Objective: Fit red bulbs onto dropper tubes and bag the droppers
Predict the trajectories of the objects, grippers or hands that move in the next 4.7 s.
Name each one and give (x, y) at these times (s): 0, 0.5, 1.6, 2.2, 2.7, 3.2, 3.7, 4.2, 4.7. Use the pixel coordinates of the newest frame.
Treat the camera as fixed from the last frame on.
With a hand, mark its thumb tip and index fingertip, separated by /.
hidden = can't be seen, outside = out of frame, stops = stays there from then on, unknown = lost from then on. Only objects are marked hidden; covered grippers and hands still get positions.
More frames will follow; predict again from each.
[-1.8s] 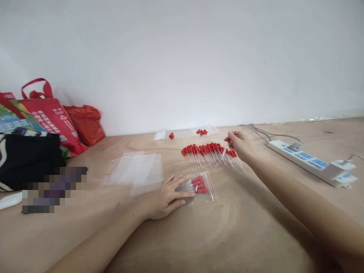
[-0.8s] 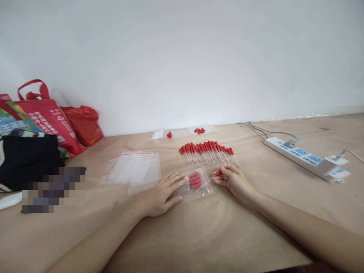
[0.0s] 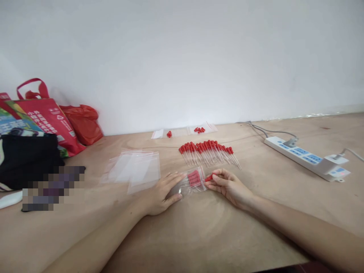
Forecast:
clear zip bag: (187, 183) (189, 185) (188, 184) (187, 186) (190, 185) (191, 185) (192, 185) (191, 182) (186, 191)
dropper with red bulb: (203, 180) (198, 186) (199, 180) (193, 183) hidden hidden hidden hidden hidden
left hand: (181, 195)/(186, 176) (181, 195)/(187, 176) (181, 196)/(186, 177) (182, 196)/(186, 177) (182, 197)/(186, 178) (181, 195)/(186, 180) (183, 195)/(188, 179) (184, 194)/(186, 172) (189, 194)/(188, 182)
right hand: (212, 177)/(215, 176) (205, 182)/(207, 183) (199, 189)/(203, 176) (202, 191)/(203, 172) (205, 187)/(204, 172) (208, 179)/(215, 182) (202, 181)/(209, 179) (205, 181)/(209, 172) (203, 189)/(207, 174)

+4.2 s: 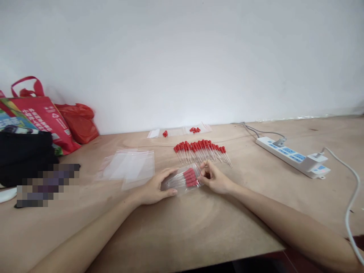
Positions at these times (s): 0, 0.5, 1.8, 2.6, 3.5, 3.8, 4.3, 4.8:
clear zip bag: (183, 179) (177, 187) (159, 157) stops
clear zip bag: hidden hidden (125, 162) (127, 146) (185, 185) stops
left hand: (177, 191)/(179, 170) (181, 191)/(181, 180) (140, 160)/(131, 156) (122, 148)/(124, 148) (182, 198)/(186, 180) (183, 197)/(187, 178) unknown
right hand: (197, 179)/(201, 170) (194, 185)/(199, 172) (199, 175)/(204, 164) (200, 175)/(203, 165) (199, 181)/(195, 180) (198, 187)/(193, 185) (199, 184)/(195, 178) (200, 207)/(188, 192)

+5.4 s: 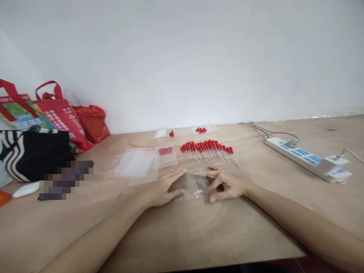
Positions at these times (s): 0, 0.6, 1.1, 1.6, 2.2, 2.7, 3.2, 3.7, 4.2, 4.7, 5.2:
dropper with red bulb: hidden (233, 156) (229, 154) (221, 160) (203, 174) (194, 186) (192, 183) (192, 183) (192, 181) hidden hidden
dropper with red bulb: hidden hidden hidden hidden (233, 155) (233, 155) (237, 153) (228, 157) (216, 163) (196, 178) hidden
right hand: (212, 205)/(205, 198) (213, 168)/(214, 172) (217, 150)/(218, 151) (216, 157)/(223, 145) (208, 168)/(211, 167) (203, 181)/(212, 186) (231, 153)/(236, 151) unknown

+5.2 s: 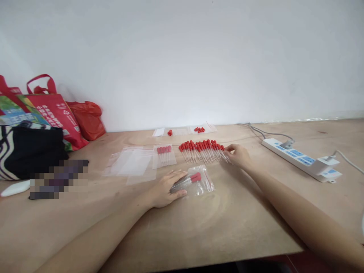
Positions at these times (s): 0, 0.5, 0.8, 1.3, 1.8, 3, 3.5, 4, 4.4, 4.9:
dropper with red bulb: (230, 155) (236, 150) (222, 155) (210, 164) (195, 177) hidden hidden hidden hidden hidden
dropper with red bulb: hidden hidden hidden hidden (226, 154) (229, 154) (228, 149) (214, 163) (214, 168) (201, 175)
left hand: (186, 193)/(187, 174) (186, 193)/(187, 174) (186, 193)/(188, 174) (186, 193)/(188, 175) (186, 193)/(188, 174) (185, 194)/(191, 184) (185, 193)/(184, 190) (186, 194)/(194, 182) (187, 194)/(191, 176) (187, 193)/(190, 175)
right hand: (223, 154)/(224, 155) (232, 152)/(235, 143) (218, 154)/(224, 148) (211, 161)/(214, 160) (202, 171)/(201, 173) (226, 153)/(230, 150) (226, 152)/(231, 140) (211, 162)/(218, 154) (212, 165)/(219, 161) (203, 177)/(206, 176)

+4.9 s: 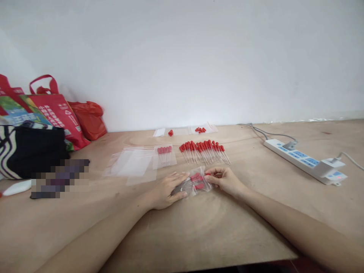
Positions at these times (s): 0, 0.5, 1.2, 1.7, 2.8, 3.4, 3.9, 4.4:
dropper with red bulb: (225, 154) (225, 154) (230, 151) (221, 158) (214, 166) (198, 176) hidden hidden
left hand: (187, 194)/(191, 176) (187, 196)/(192, 178) (187, 198)/(196, 184) (188, 198)/(195, 180) (188, 197)/(193, 177) stops
right hand: (204, 178)/(207, 176) (215, 166)/(215, 167) (234, 157)/(233, 153) (215, 160)/(228, 144) (211, 163)/(218, 159) (203, 178)/(205, 175) (202, 180)/(203, 184) (199, 179)/(203, 184)

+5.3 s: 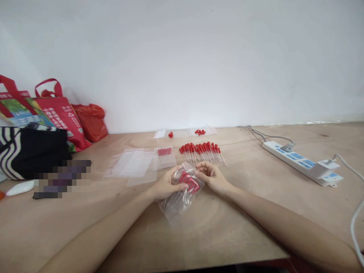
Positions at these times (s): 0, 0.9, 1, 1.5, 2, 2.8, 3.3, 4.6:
clear zip bag: (181, 192) (162, 160) stops
clear zip bag: hidden hidden (138, 166) (136, 162) (152, 182) (190, 189) (192, 189) (189, 186)
dropper with red bulb: (221, 155) (221, 154) (221, 151) (221, 152) (221, 152) (220, 164) (221, 164) (202, 179)
right hand: (196, 172)/(198, 168) (221, 151)/(225, 149) (218, 150)/(223, 149) (217, 151)/(218, 153) (220, 152)/(218, 153) (215, 163)/(224, 150) (216, 163)/(225, 152) (209, 172)/(205, 173)

